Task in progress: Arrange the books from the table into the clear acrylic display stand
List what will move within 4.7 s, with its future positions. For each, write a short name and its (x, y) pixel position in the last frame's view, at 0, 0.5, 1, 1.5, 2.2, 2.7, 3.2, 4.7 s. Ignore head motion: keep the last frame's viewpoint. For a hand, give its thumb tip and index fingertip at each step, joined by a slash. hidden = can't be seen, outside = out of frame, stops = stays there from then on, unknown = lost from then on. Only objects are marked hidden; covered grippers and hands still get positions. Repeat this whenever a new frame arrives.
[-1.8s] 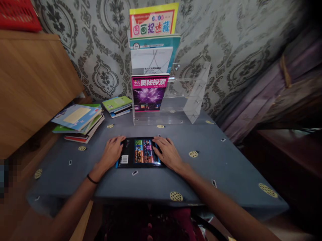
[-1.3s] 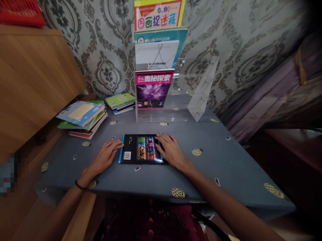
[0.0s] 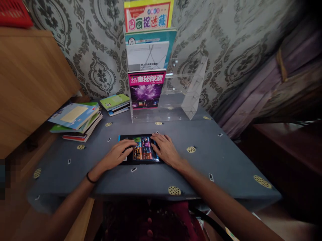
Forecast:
blue Earth-cover book with black back: (139, 149) (139, 149) (139, 149) (139, 148) (139, 145) (142, 135) (122, 132) (127, 125)
left hand: (131, 148)/(137, 146) (144, 144)/(150, 141) (146, 143)/(151, 141) (151, 164)/(152, 147) (143, 158)/(147, 154) (128, 136)/(133, 138) unknown
right hand: (153, 143)/(149, 139) (155, 142)/(149, 138) (163, 155)/(154, 150) (161, 166)/(156, 158) (160, 160)/(156, 153) (149, 141)/(150, 139) (133, 140)/(132, 140) (144, 133)/(141, 134)

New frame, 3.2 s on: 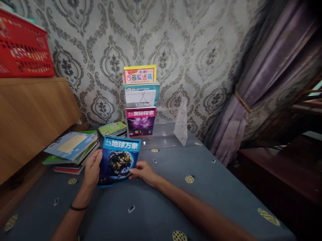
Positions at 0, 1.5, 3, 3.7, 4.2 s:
blue Earth-cover book with black back: (119, 161) (124, 153) (123, 156) stops
right hand: (130, 171)/(128, 170) (140, 162)/(137, 163) (141, 162)/(139, 161) stops

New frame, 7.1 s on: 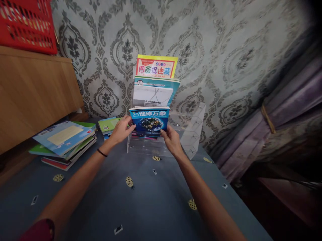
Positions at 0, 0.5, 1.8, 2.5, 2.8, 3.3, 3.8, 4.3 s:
green book with girl on cover: (108, 125) (108, 125) (108, 125) (108, 125) (108, 125) (108, 125) (108, 125) (115, 123)
left hand: (134, 125)/(134, 125) (135, 122)/(133, 124) (132, 122)/(133, 125) (132, 122)/(133, 124) (131, 123)/(133, 126) (132, 124)/(134, 123) (122, 128)/(124, 123) (113, 131)/(109, 128)
right hand: (160, 130)/(161, 132) (159, 133)/(160, 131) (162, 121)/(163, 126) (162, 120)/(162, 125) (161, 124)/(162, 129) (160, 126)/(159, 130) (172, 130)/(170, 135) (138, 168)/(145, 184)

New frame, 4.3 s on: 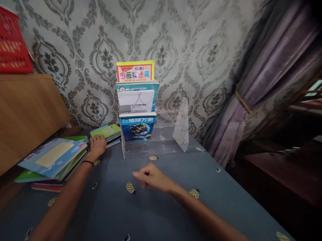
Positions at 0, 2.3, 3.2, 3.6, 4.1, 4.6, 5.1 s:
green book with girl on cover: (107, 132) (103, 155) (113, 196) (109, 204) (110, 203) (106, 203) (116, 204)
left hand: (106, 140)/(102, 138) (115, 160)/(118, 152) outside/(110, 229) outside/(117, 223) outside/(112, 221) (108, 218)/(122, 200) (108, 214)/(117, 205)
right hand: (134, 172)/(144, 187) (125, 188)/(133, 200) (108, 240)/(102, 221) (116, 194)/(110, 184) (125, 205)/(119, 186) (124, 219)/(119, 195) (127, 204)/(127, 190)

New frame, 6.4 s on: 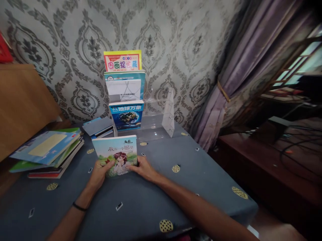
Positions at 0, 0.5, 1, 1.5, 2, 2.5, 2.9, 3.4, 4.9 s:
green book with girl on cover: (117, 156) (116, 156) (114, 156) (119, 172) (124, 173) (125, 175) stops
left hand: (116, 161)/(117, 158) (118, 165)/(118, 158) (116, 163)/(116, 157) (113, 155)/(110, 152) (113, 156)/(110, 154) (112, 158)/(111, 154) (113, 159)/(110, 153) (113, 158)/(110, 153) (105, 162)/(107, 158)
right hand: (125, 167)/(123, 161) (126, 168)/(123, 162) (126, 167)/(123, 159) (128, 172)/(128, 158) (134, 164)/(134, 158) (116, 161)/(115, 152) (123, 160)/(125, 150) (125, 163)/(126, 153) (114, 160)/(114, 151)

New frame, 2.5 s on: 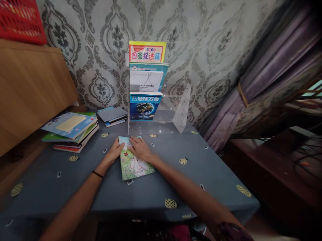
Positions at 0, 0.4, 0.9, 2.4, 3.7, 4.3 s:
green book with girl on cover: (135, 160) (136, 159) (135, 160) (135, 161) (139, 154) (137, 155)
left hand: (125, 143)/(123, 140) (126, 144)/(123, 139) (126, 143)/(123, 139) (119, 145)/(120, 143) (122, 143)/(122, 141) (123, 142)/(125, 140)
right hand: (128, 147)/(127, 139) (135, 146)/(136, 138) (136, 149)/(137, 141) (126, 145)/(126, 138) (132, 187)/(123, 184) (142, 174)/(141, 158)

